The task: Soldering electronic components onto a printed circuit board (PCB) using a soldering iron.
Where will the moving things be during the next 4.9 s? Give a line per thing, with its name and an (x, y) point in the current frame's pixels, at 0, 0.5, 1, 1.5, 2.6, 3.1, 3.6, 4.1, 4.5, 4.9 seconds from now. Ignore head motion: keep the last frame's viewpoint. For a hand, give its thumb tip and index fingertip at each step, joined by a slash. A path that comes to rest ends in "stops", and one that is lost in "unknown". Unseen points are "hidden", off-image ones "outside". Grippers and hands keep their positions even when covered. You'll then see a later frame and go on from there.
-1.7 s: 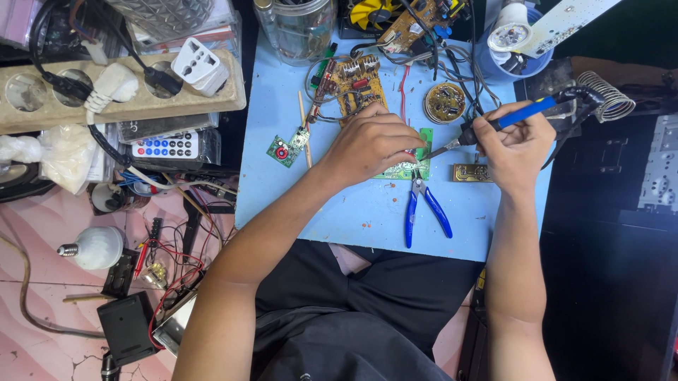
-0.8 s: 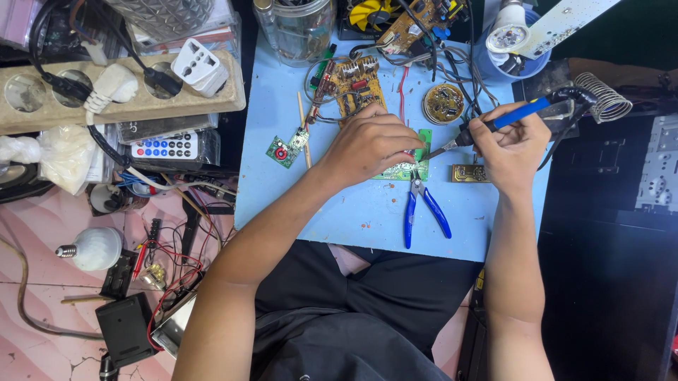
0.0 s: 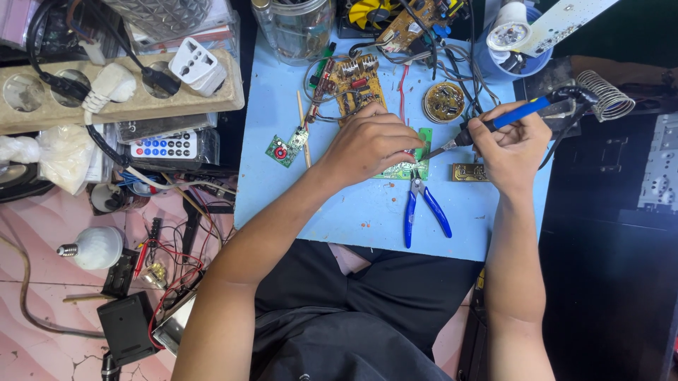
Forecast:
blue-handled soldering iron: (495, 123) (497, 124) (498, 124) (499, 125) (498, 124) (497, 124) (495, 124) (496, 124) (500, 122) (519, 119)
small red solder wire spool: (408, 151) (408, 151) (408, 149) (408, 150) (409, 148) (409, 149) (409, 148) (409, 149) (407, 147) (410, 127)
left hand: (419, 159)/(419, 147) (419, 158)/(418, 147) (419, 156)/(418, 144) (419, 156)/(418, 144) (421, 155)/(418, 143) (422, 155)/(419, 143) (421, 154)/(419, 142) (421, 154)/(418, 142) (420, 153)/(417, 141) (419, 135)/(419, 118)
right hand: (477, 118)/(489, 116) (477, 118)/(490, 117) (479, 118)/(491, 117) (479, 119)/(491, 118) (477, 118)/(489, 116) (479, 116)/(491, 116) (478, 118)/(490, 117) (479, 117)/(491, 118) (483, 116)/(495, 117) (504, 109)/(519, 114)

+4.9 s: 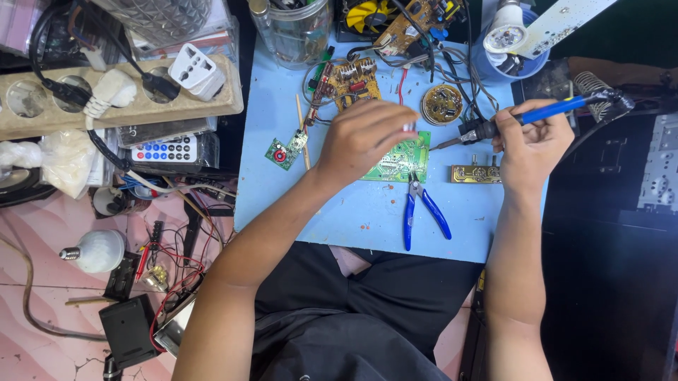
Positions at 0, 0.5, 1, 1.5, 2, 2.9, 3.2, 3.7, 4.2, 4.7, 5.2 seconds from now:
blue-handled soldering iron: (516, 120) (503, 120) (495, 124) stops
small red solder wire spool: (407, 128) (410, 139) (408, 153) (412, 148) (411, 154) (412, 155) stops
left hand: (416, 136)/(416, 120) (416, 151)/(422, 130) (414, 157)/(417, 148) (415, 150)/(422, 144) (416, 155)/(423, 149) (418, 159)/(422, 151) stops
right hand: (501, 110)/(515, 114) (483, 116)/(496, 117) (479, 121)/(485, 121) (483, 120)/(489, 120) (484, 121)/(490, 120) (484, 121)/(489, 122) (480, 121)/(486, 121) stops

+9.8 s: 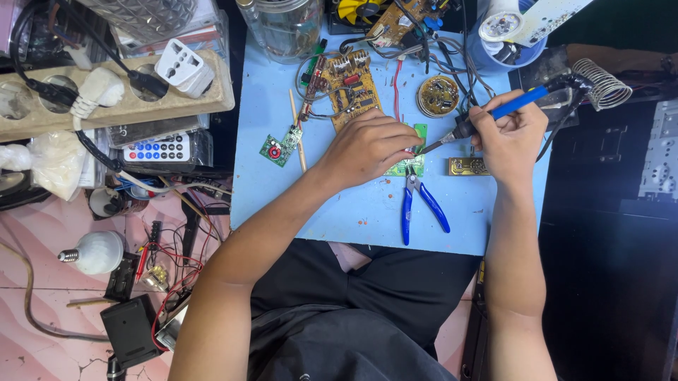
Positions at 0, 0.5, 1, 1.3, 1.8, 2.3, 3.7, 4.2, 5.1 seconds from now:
blue-handled soldering iron: (492, 114) (492, 115) (492, 114) (492, 114) (493, 114) (498, 114) (512, 110) (503, 113) (514, 166)
small red solder wire spool: (409, 149) (409, 150) (410, 150) (409, 149) (410, 149) (409, 149) (427, 167) (407, 130) (468, 131)
left hand: (415, 153)/(418, 144) (414, 153)/(416, 144) (414, 153)/(416, 144) (415, 153)/(417, 144) (414, 153)/(417, 144) (415, 153)/(417, 144) (433, 175)/(441, 166) (409, 137)/(420, 124) (462, 142)/(480, 129)
right hand: (476, 106)/(481, 112) (475, 107)/(481, 113) (476, 106)/(481, 112) (475, 107)/(481, 113) (477, 107)/(483, 112) (483, 106)/(489, 111) (493, 104)/(497, 109) (482, 108)/(490, 108) (478, 128)/(482, 125)

